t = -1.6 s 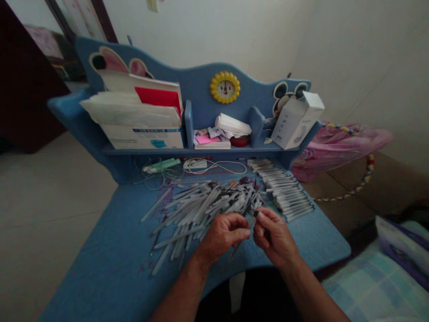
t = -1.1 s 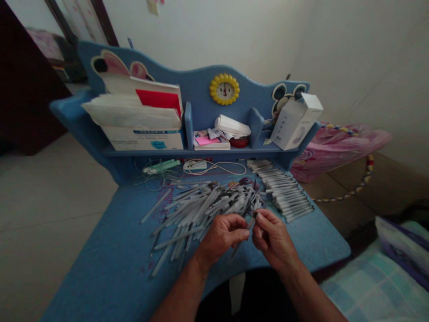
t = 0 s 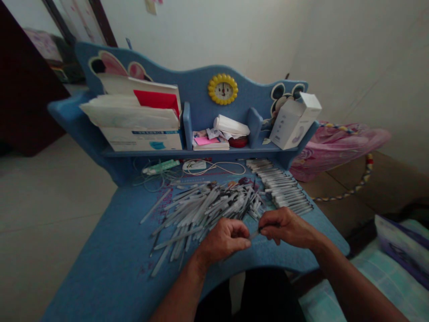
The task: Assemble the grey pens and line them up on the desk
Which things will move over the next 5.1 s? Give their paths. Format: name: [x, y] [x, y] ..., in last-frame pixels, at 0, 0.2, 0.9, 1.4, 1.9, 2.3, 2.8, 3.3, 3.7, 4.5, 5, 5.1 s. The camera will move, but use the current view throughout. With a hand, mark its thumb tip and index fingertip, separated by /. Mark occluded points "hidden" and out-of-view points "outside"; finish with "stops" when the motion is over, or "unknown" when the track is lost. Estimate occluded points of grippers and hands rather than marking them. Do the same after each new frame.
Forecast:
grey pen: [252, 235] [252, 239] [253, 241] [254, 242] [255, 244] [254, 245] [251, 237] [234, 221] [236, 218] [236, 219] stops
left hand: [250, 246]/[248, 244] [250, 249]/[248, 246] [251, 250]/[249, 247] [251, 252]/[250, 248] [252, 254]/[251, 249] [251, 253]/[251, 250] [252, 247]/[251, 250] [235, 211]/[235, 215] [232, 209]/[232, 212] [232, 208]/[231, 211] [235, 212]/[233, 212] [236, 213]/[235, 213]
right hand: [260, 232]/[263, 238] [258, 231]/[269, 246] [260, 236]/[261, 241] [262, 236]/[264, 245] [262, 233]/[268, 252] [259, 233]/[269, 250] [265, 219]/[267, 234] [265, 224]/[265, 228] [251, 240]/[256, 245] [252, 242]/[255, 246] [251, 241]/[251, 239] [251, 241]/[251, 241]

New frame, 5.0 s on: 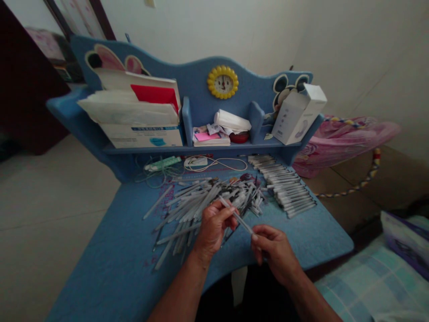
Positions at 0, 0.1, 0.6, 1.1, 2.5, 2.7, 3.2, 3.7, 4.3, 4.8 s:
grey pen: [237, 216] [238, 217] [239, 216] [237, 214] [271, 165] [270, 165] hidden hidden hidden hidden
thin black ink refill: hidden hidden hidden hidden hidden hidden hidden hidden [247, 202] [250, 221]
left hand: [236, 207]/[233, 208] [237, 208]/[236, 209] [239, 209]/[238, 211] [237, 207]/[237, 211] [241, 209]/[241, 220] [240, 209]/[240, 219] [240, 209]/[239, 219] [237, 207]/[237, 217] [238, 207]/[237, 217] [246, 220]/[245, 220]
right hand: [251, 236]/[252, 234] [252, 237]/[252, 237] [255, 231]/[256, 234] [251, 231]/[252, 237] [276, 169]/[274, 169] [270, 172]/[271, 167] [269, 176]/[266, 177] [258, 197]/[255, 198] [259, 197]/[254, 199] [271, 218]/[266, 221]

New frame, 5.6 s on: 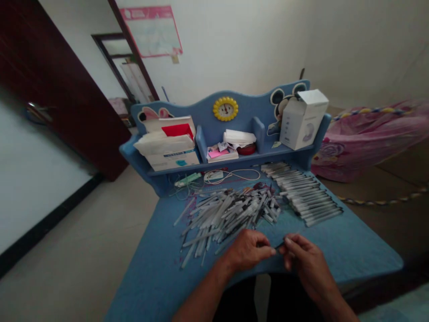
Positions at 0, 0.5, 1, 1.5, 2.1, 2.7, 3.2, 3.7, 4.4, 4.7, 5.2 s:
grey pen barrel: hidden hidden [209, 237] [230, 243] [238, 248] [235, 228] [239, 214] [238, 215] [243, 220] [245, 223] [256, 228]
thin black ink refill: [277, 248] [280, 252] [274, 247] [262, 229] [252, 240] hidden hidden hidden hidden hidden hidden
small dark pen tip: hidden hidden hidden hidden hidden hidden hidden hidden [279, 223] [271, 220] [264, 221]
left hand: [269, 248]/[272, 254] [206, 231]/[208, 231] [214, 236]/[216, 238] [234, 247]/[236, 250] [239, 253]/[242, 255] [244, 230]/[242, 229] [246, 214]/[244, 212] [244, 218]/[242, 216] [249, 222]/[251, 220] [251, 226]/[254, 226] [256, 237]/[261, 237]
right hand: [285, 239]/[285, 243] [292, 243]/[290, 246] [289, 240]/[288, 241] [279, 224]/[279, 225] [265, 233]/[265, 237] [280, 220]/[279, 220] [298, 215]/[295, 213] [299, 220]/[298, 216] [280, 223]/[280, 221] [272, 225]/[275, 222] [267, 224]/[265, 219]

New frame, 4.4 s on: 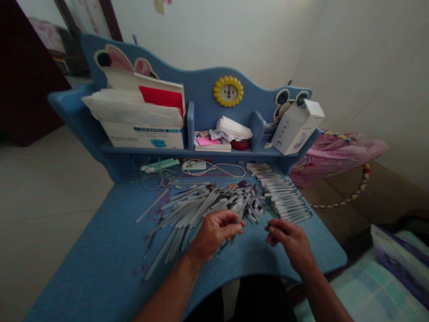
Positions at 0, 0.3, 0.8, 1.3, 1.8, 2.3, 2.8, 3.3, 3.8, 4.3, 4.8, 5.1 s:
grey pen barrel: [235, 224] [238, 229] [251, 235] [251, 238] [252, 242] [254, 242] [254, 243] [254, 242] [255, 246] [256, 246] [256, 241] [254, 239]
small dark pen tip: [267, 228] [267, 227] [261, 228] [261, 233] [260, 237] [261, 238] [262, 238] [263, 239] hidden hidden hidden hidden
left hand: [242, 228]/[244, 225] [247, 233]/[247, 232] [250, 245]/[254, 244] [249, 248]/[253, 252] [250, 253]/[253, 254] [249, 254]/[252, 254] [251, 255]/[252, 253] [250, 255]/[251, 253] [251, 256]/[252, 254] [252, 256]/[254, 254] [253, 249]/[257, 251] [251, 246]/[253, 248]
right hand: [270, 228]/[268, 226] [268, 232]/[270, 228] [264, 231]/[262, 226] [263, 235]/[260, 238] [262, 240]/[257, 242] [260, 237]/[266, 252] [262, 239]/[266, 251] [264, 232]/[266, 249] [263, 241]/[267, 255] [260, 237]/[270, 257] [261, 228]/[269, 250] [260, 226]/[268, 248]

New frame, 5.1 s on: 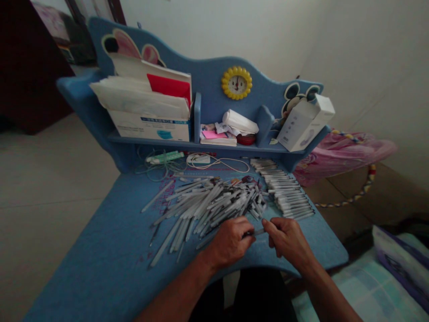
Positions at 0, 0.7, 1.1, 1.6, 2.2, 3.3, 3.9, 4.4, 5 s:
grey pen barrel: [257, 233] [252, 225] [251, 226] [236, 225] [252, 264] [238, 215] [238, 217] [236, 215] [233, 212]
left hand: [253, 238]/[256, 241] [247, 231]/[248, 234] [247, 232]/[248, 235] [245, 218]/[241, 217] [264, 259]/[263, 254] [236, 205]/[233, 205] [236, 209]/[234, 210] [235, 210]/[234, 211] [233, 208]/[231, 209]
right hand: [263, 220]/[271, 242] [262, 214]/[263, 225] [258, 218]/[262, 231] [259, 213]/[257, 214] [260, 215]/[258, 213] [253, 241]/[251, 237] [254, 235]/[251, 235] [254, 235]/[249, 234] [250, 227]/[246, 230]

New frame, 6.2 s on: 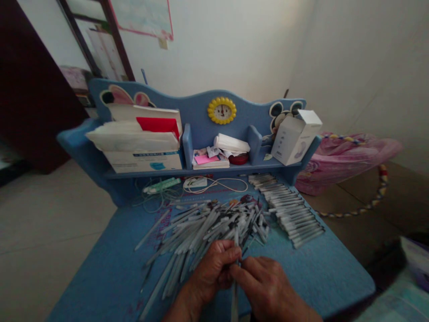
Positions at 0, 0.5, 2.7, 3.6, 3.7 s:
grey pen barrel: [235, 273] [274, 187] hidden hidden hidden
left hand: [243, 250]/[237, 259] [240, 242]/[244, 254] [245, 245]/[245, 250] [216, 224]/[216, 224] [218, 225]/[217, 225]
right hand: [241, 281]/[229, 275] [280, 193]/[275, 194] unknown

